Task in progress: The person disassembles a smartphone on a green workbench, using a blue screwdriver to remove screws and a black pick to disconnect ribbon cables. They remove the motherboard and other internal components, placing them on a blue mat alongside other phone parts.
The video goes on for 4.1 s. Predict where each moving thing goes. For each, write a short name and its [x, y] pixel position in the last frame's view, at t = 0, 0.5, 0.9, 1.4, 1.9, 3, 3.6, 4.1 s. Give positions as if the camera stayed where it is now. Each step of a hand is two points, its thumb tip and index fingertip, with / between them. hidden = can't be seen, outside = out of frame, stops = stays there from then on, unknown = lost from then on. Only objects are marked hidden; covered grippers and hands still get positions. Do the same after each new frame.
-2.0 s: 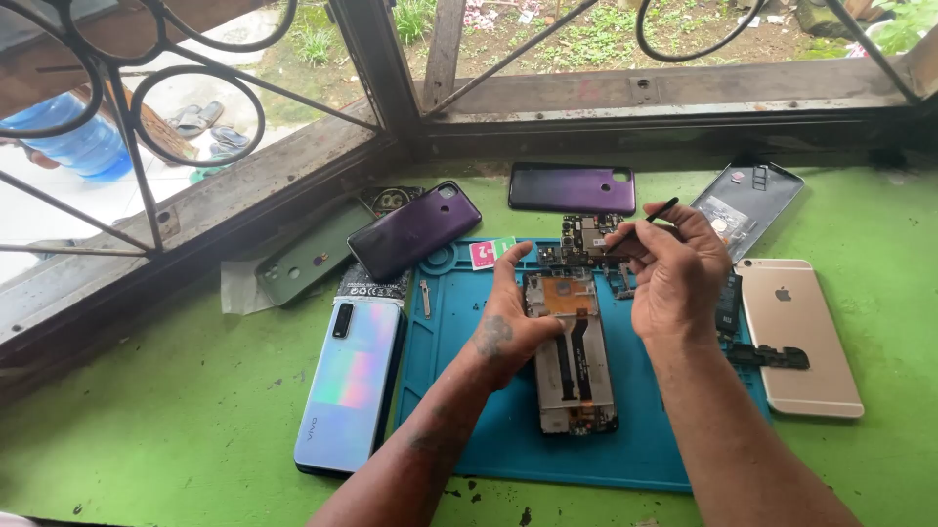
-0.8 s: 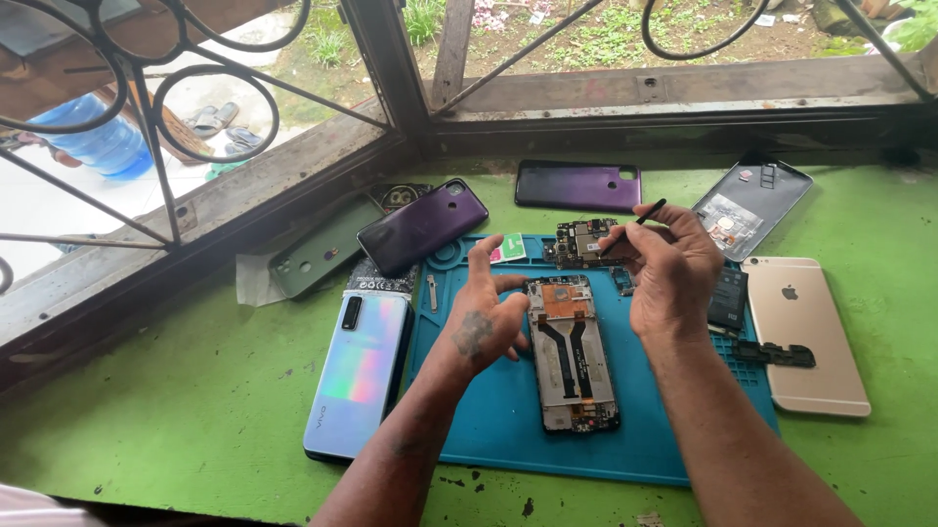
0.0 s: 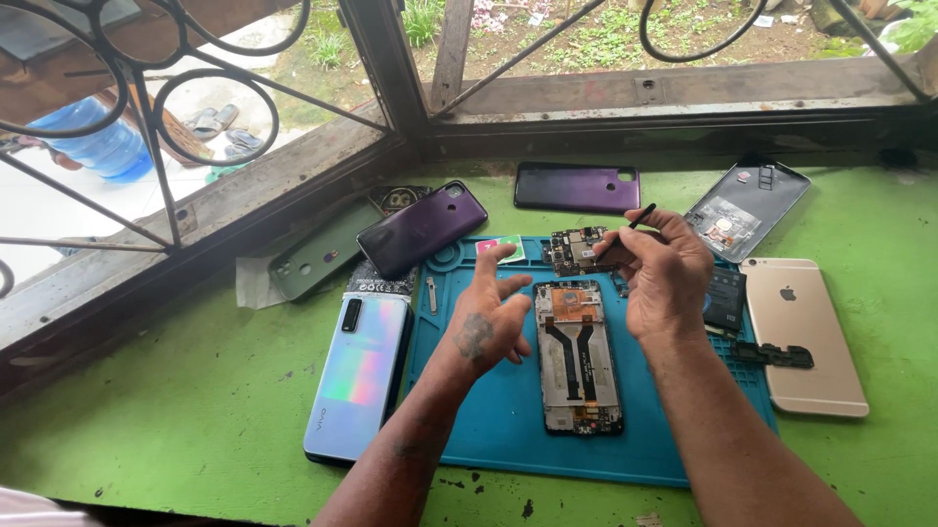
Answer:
phone motherboard: [577, 250] [568, 260] [567, 262] [560, 266] [565, 268] [558, 263] [564, 259] [590, 271]
black pry pick: [630, 228] [618, 228] [641, 228] [593, 241] hidden [575, 232] hidden hidden
left hand: [516, 303]/[512, 247] [547, 257]/[553, 270] [540, 255]/[540, 266] [529, 260]/[532, 268] [538, 266]/[544, 270] [551, 274]/[550, 259] [552, 270]/[560, 272] [582, 305]/[573, 269]
right hand: [625, 232]/[632, 214] [607, 240]/[613, 223] [639, 226]/[647, 207] [600, 266]/[583, 253] [589, 274]/[576, 265] [581, 264]/[572, 251] [573, 262]/[554, 279] [602, 263]/[601, 280]

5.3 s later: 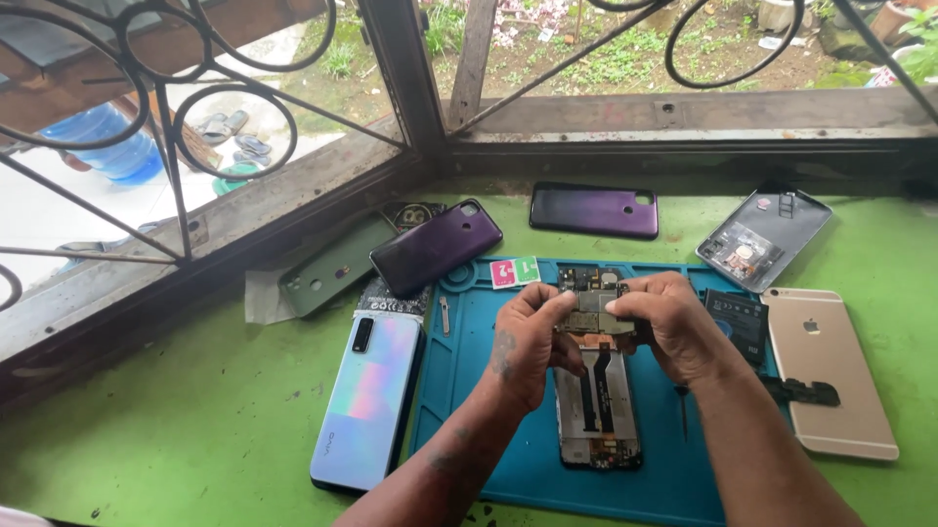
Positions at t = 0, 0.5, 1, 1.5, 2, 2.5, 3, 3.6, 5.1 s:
phone motherboard: [591, 300] [589, 298] [586, 295] [585, 294] [583, 293] [583, 289] [586, 278] [588, 276] [587, 286]
right hand: [612, 307]/[608, 319] [613, 299]/[611, 313] [608, 302]/[605, 311] [609, 305]/[605, 317] [608, 286]/[602, 311] [613, 288]/[601, 312] [603, 301]/[600, 314] stops

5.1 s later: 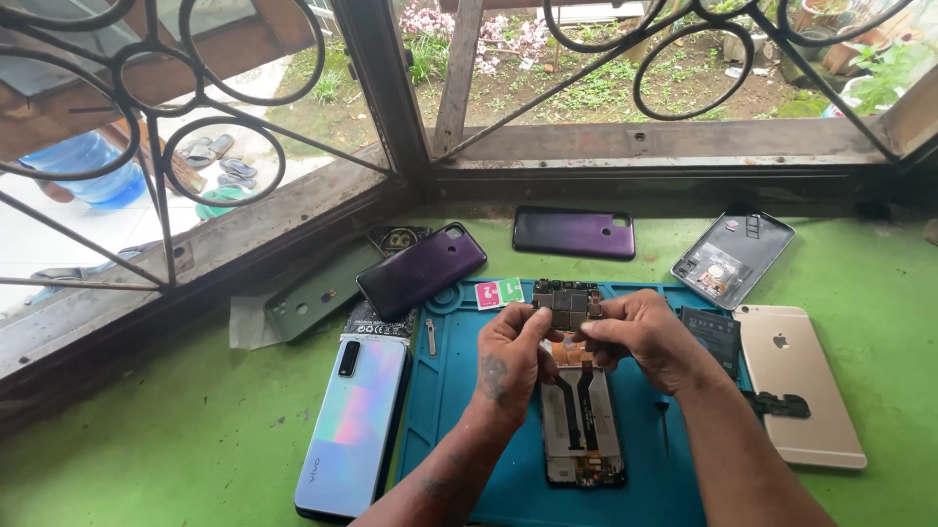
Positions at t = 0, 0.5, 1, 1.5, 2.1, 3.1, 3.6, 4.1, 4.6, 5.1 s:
phone motherboard: [567, 306] [570, 309] [572, 307] [569, 309] [570, 307] [569, 304] [571, 312] [575, 325] stops
left hand: [544, 311]/[553, 323] [559, 321]/[558, 333] [549, 313]/[559, 331] [552, 316]/[560, 325] [555, 318]/[558, 336] [555, 314]/[554, 321] [582, 340]/[558, 294] [596, 345]/[583, 297] [602, 341]/[593, 297] [597, 348]/[596, 300]
right hand: [583, 327]/[581, 342] [590, 332]/[586, 344] [587, 328]/[585, 342] [588, 325]/[588, 342] [601, 306]/[587, 331] [591, 322]/[587, 333] [590, 320]/[586, 334] [596, 325]/[590, 339] stops

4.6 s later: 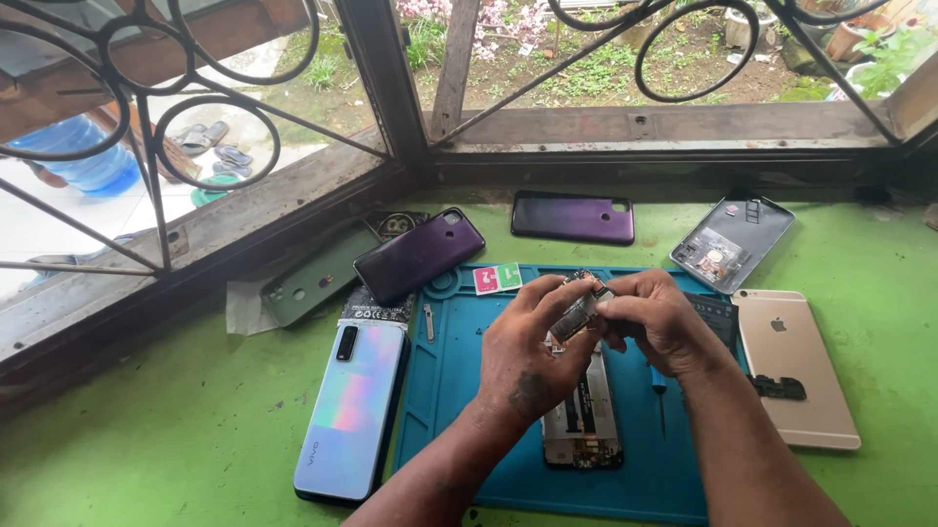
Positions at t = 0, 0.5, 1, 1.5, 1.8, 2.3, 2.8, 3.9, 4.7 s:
phone motherboard: [576, 313] [575, 314] [554, 289] [531, 286] [537, 287] [545, 290] [547, 292] [575, 305] [582, 295]
left hand: [600, 324]/[592, 280] [596, 331]/[595, 282] [537, 290]/[565, 275] [518, 283]/[536, 270] [528, 283]/[542, 286] [535, 289]/[550, 289] [538, 289]/[552, 287] [547, 299]/[562, 297] [574, 319]/[566, 309]
right hand: [598, 310]/[595, 324] [596, 307]/[595, 324] [609, 289]/[597, 305] [617, 311]/[597, 300] [636, 323]/[599, 294] [634, 327]/[609, 311] [648, 325]/[626, 330] [607, 295]/[602, 307] [601, 298]/[596, 310]

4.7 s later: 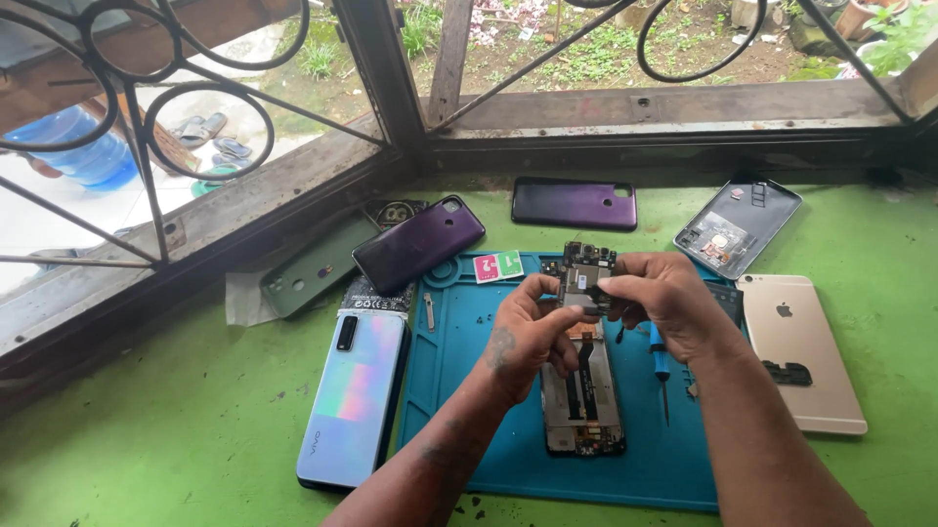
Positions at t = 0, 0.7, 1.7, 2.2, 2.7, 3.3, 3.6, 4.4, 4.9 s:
phone motherboard: [585, 281] [595, 291] [592, 294] [590, 293] [607, 291] [674, 280] [725, 285] [743, 302] [725, 312]
left hand: [577, 306]/[569, 296] [562, 295]/[559, 291] [560, 299]/[557, 283] [564, 295]/[567, 301] [549, 281]/[560, 287] [557, 292]/[566, 303] [567, 296]/[574, 305] [572, 298]/[571, 315] [570, 296]/[564, 311]
right hand: [604, 284]/[600, 297] [613, 294]/[602, 299] [620, 281]/[606, 301] [620, 287]/[608, 304] [632, 285]/[629, 298] [685, 276]/[677, 281] [733, 285]/[730, 295] [763, 298]/[759, 307] [779, 288]/[774, 277]

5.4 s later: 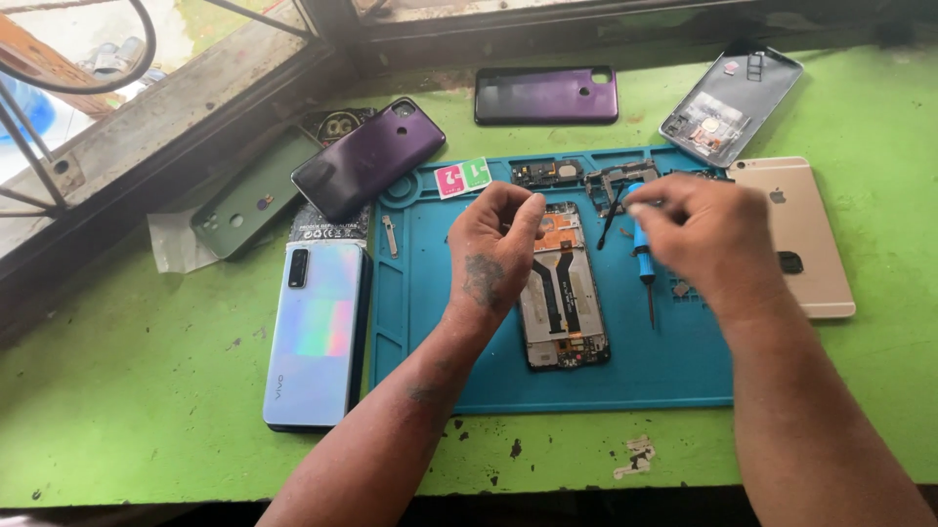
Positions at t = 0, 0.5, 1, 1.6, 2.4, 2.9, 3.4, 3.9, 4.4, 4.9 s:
blue screwdriver: [643, 253] [641, 250] [663, 240] [670, 256] [637, 278] [662, 277] [631, 281] [632, 263] [646, 246] [634, 264]
opened phone chassis with ribbon cables: [560, 285] [560, 285] [560, 285] [560, 285] [558, 286] [558, 285] [560, 279] [577, 245] [584, 230] [538, 205]
left hand: [540, 199]/[540, 216] [527, 195]/[528, 206] [536, 198]/[537, 210] [565, 228]/[549, 196] [556, 219]/[545, 218] [540, 208]/[539, 214] [534, 202]/[535, 212] [502, 179]/[500, 193] [564, 225]/[580, 211] [516, 200]/[528, 196]
right hand: [636, 211]/[634, 199] [634, 219]/[645, 175] [668, 207]/[652, 153] [647, 218]/[622, 182] [622, 225]/[591, 202] [635, 223]/[600, 201] [608, 234]/[573, 215] [614, 210]/[594, 181] [641, 186]/[618, 155] [613, 223]/[594, 172]

